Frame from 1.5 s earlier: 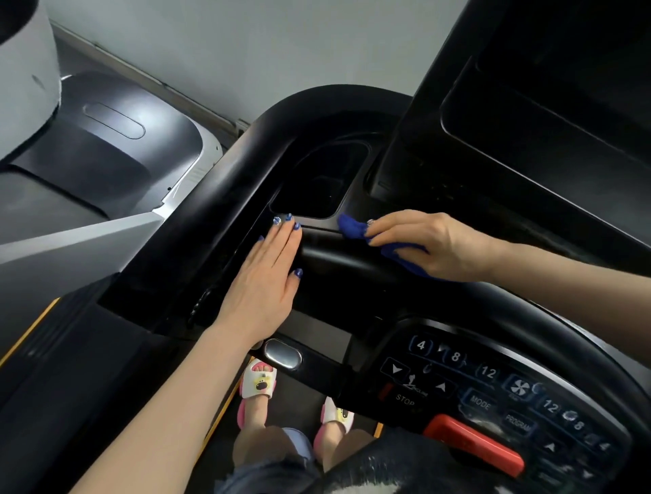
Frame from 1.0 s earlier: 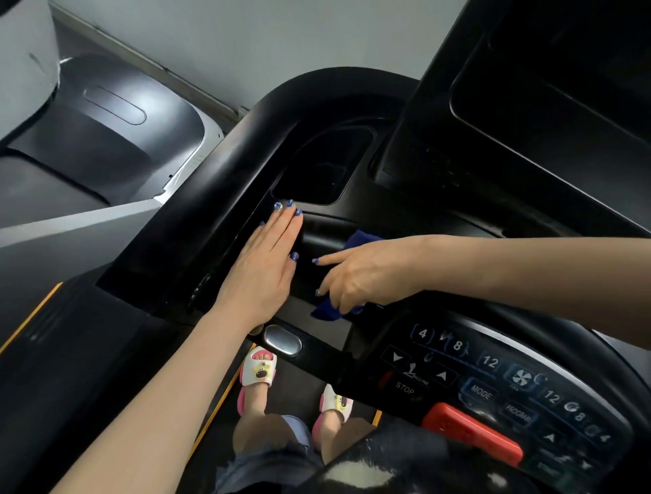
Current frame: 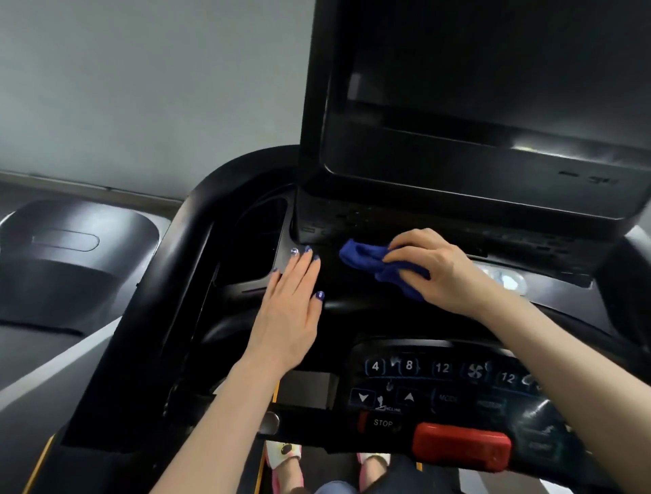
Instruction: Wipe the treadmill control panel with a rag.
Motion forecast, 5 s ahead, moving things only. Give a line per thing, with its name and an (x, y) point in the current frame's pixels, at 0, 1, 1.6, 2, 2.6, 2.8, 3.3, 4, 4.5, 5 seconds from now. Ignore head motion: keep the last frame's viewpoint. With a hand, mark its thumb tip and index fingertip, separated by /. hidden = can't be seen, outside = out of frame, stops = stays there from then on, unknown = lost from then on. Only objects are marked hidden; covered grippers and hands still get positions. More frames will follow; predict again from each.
blue rag: (378, 263) (391, 277) (373, 284) (381, 294) (354, 277) (403, 279) (422, 268) (421, 291) (429, 283) (456, 284)
left hand: (317, 292)/(315, 255) (312, 294)/(313, 259) (310, 299)/(304, 260) (310, 300)/(305, 263) (310, 302)/(306, 265) (312, 301)/(307, 263) (335, 294)/(337, 259) (335, 296)/(336, 259) (336, 296)/(339, 260) (344, 292)/(348, 257)
right hand: (397, 267)/(385, 258) (389, 263)/(378, 241) (378, 286)/(359, 263) (388, 301)/(361, 277) (350, 280)/(344, 258) (403, 276)/(391, 259) (425, 267)/(416, 236) (427, 306)/(403, 266) (424, 290)/(424, 257) (461, 281)/(446, 261)

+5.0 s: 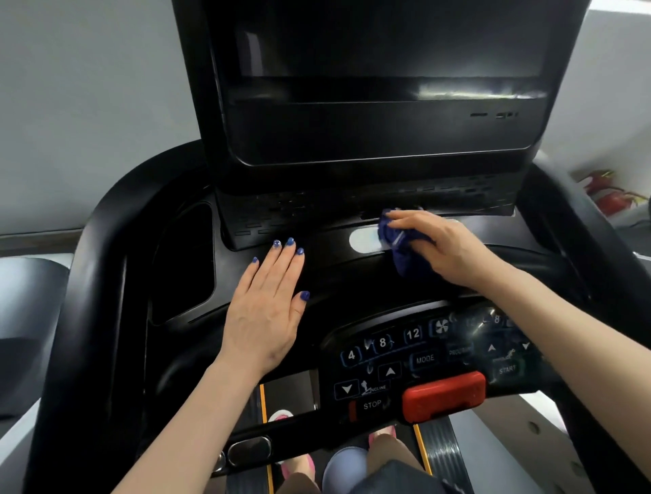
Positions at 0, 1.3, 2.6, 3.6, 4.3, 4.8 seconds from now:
blue rag: (405, 247) (416, 251) (469, 248) (484, 239) (432, 252) (471, 250)
left hand: (300, 289)/(294, 251) (334, 269)/(325, 234) (392, 251)/(395, 217) stops
right hand: (409, 244)/(390, 227) (415, 255)/(400, 237) (473, 240)/(454, 219) (492, 230)/(470, 212) (440, 267)/(422, 247) (475, 257)/(459, 239)

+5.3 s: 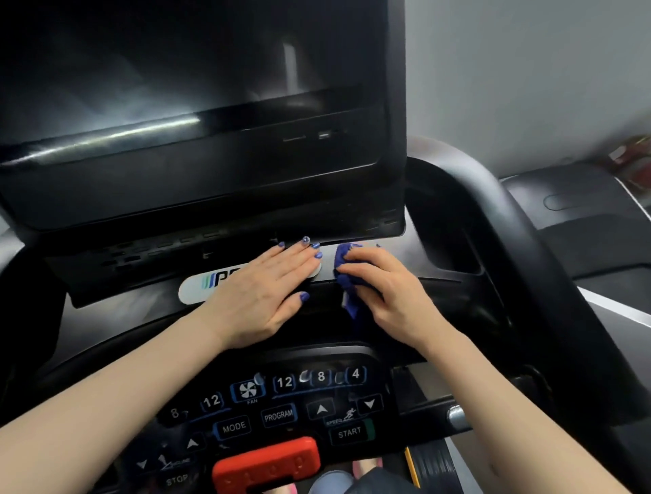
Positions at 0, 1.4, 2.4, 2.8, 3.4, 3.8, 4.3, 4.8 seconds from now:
blue rag: (347, 278) (410, 228) (415, 301) (406, 299) (397, 301) (400, 330) (421, 312) (445, 320)
left hand: (304, 291)/(315, 252) (328, 282)/(338, 248) stops
right hand: (360, 284)/(344, 266) (412, 201)/(395, 191) (422, 301)/(409, 272) (408, 313)/(393, 283) (405, 319)/(382, 300) (417, 354)/(386, 349) (441, 328)/(404, 322) (446, 323)/(449, 283)

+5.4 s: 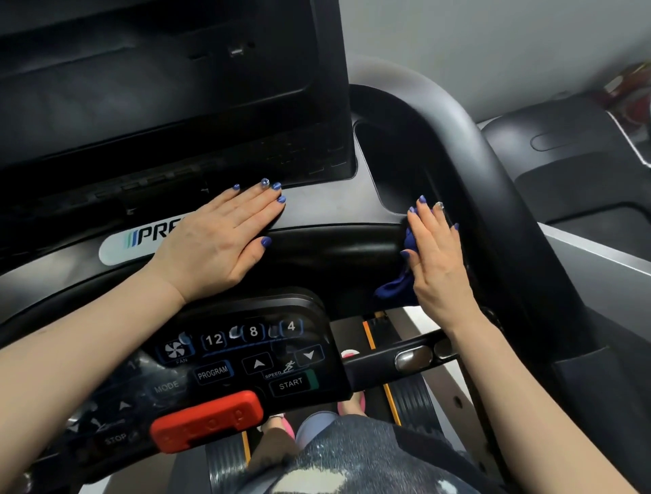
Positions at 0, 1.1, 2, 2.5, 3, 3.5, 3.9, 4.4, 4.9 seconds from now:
blue rag: (404, 272) (445, 305) (208, 421) (175, 482) outside (65, 481) (83, 475) (80, 477) (103, 470)
left hand: (265, 233)/(277, 192) (262, 241)/(272, 211) (90, 380)/(103, 325) (40, 455)/(26, 403) (43, 433)/(38, 385) (41, 433)/(41, 389) (50, 436)/(46, 392) (46, 441)/(27, 391) (54, 438)/(23, 393)
right hand: (409, 248)/(411, 210) (455, 285)/(441, 268) (225, 389)/(180, 341) (180, 454)/(147, 418) outside/(82, 474) (69, 474)/(70, 458) (92, 461)/(91, 449) (78, 471)/(92, 449) (108, 466)/(111, 457)

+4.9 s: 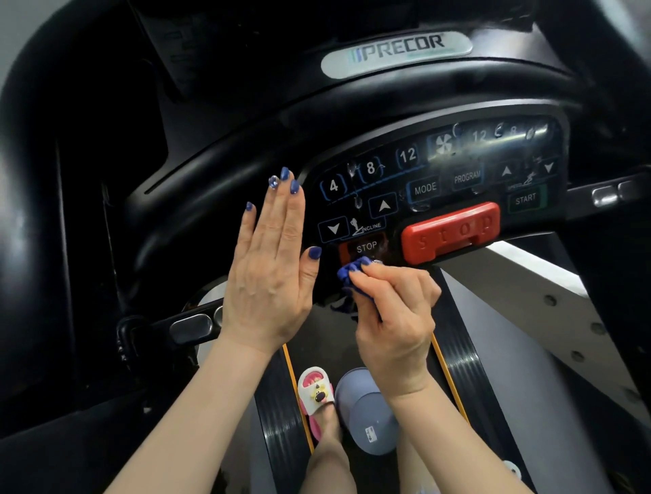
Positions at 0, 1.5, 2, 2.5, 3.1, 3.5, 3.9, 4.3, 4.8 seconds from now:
blue rag: (352, 278) (360, 259) (338, 241) (315, 243) (328, 238) (343, 235) (346, 215) (342, 207) (346, 228)
left hand: (310, 239)/(285, 184) (304, 247)/(279, 197) (302, 247)/(279, 196) (292, 246)/(280, 199) (294, 248)/(280, 198) (299, 251)/(283, 196) stops
right hand: (361, 271)/(356, 268) (365, 240)/(367, 233) (338, 250)/(344, 217) (330, 248)/(321, 218) (341, 237)/(341, 202) (354, 229)/(369, 195) (353, 208)/(375, 176) (350, 199)/(358, 164) (354, 212)/(356, 176)

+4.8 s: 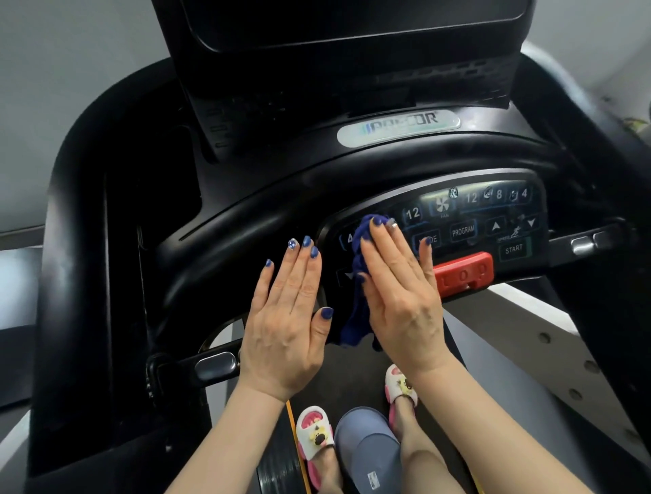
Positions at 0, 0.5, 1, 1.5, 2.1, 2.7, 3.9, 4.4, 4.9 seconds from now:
blue rag: (361, 275) (341, 258) (339, 276) (373, 276) (387, 254) (410, 288) (452, 270) (465, 273) (431, 272)
left hand: (324, 295)/(308, 248) (323, 296)/(309, 250) (322, 299)/(308, 251) (336, 289)/(324, 238) (350, 290)/(332, 238) (358, 293)/(332, 241) stops
right hand: (367, 261)/(370, 231) (344, 245)/(345, 214) (350, 273)/(343, 245) (378, 283)/(378, 252) (396, 245)/(400, 218) (414, 290)/(409, 270) (462, 273)/(454, 258) (483, 271)/(474, 254) (423, 280)/(417, 262)

